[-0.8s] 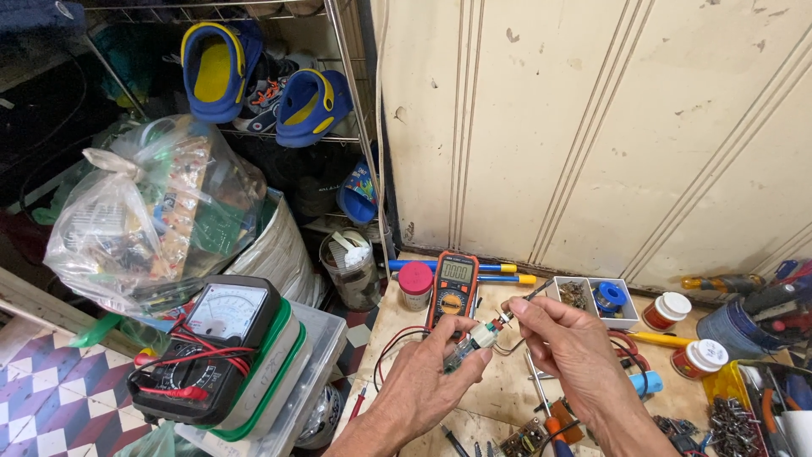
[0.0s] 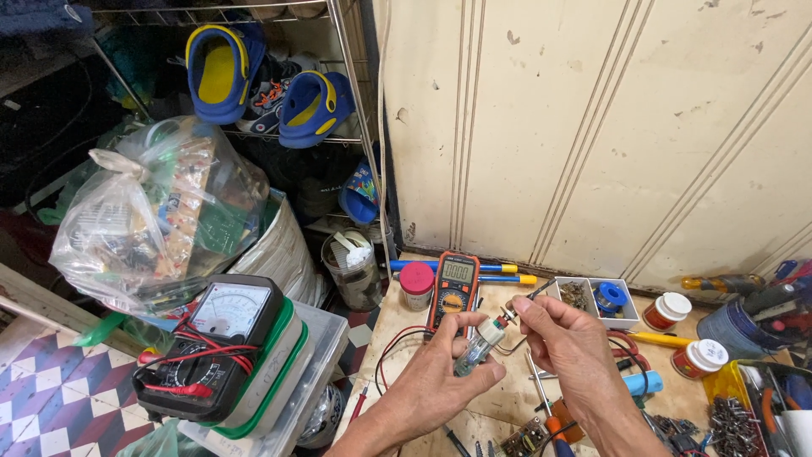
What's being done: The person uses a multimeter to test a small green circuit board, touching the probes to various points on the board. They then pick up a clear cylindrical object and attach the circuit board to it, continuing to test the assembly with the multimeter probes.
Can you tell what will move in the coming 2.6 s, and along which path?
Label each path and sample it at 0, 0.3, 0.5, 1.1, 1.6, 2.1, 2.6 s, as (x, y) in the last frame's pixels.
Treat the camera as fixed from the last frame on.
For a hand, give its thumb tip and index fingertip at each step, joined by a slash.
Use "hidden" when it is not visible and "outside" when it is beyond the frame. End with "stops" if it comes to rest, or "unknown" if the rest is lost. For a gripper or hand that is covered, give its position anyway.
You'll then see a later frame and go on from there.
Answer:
soldering iron with clear cylindrical handle: (480, 343) (481, 345) (480, 345) (471, 349) (455, 329) (398, 303) (407, 306)
left hand: (501, 362)/(488, 324) (490, 365)/(486, 332) (490, 363)/(484, 335) (484, 348)/(488, 347) (469, 325)/(472, 315) (404, 276)/(396, 274) (413, 269)/(421, 281)
right hand: (514, 300)/(528, 334) (516, 300)/(529, 335) (515, 301)/(529, 336) (516, 302)/(523, 328) (511, 314)/(503, 315) (428, 376)/(444, 407) (432, 395)/(450, 415)

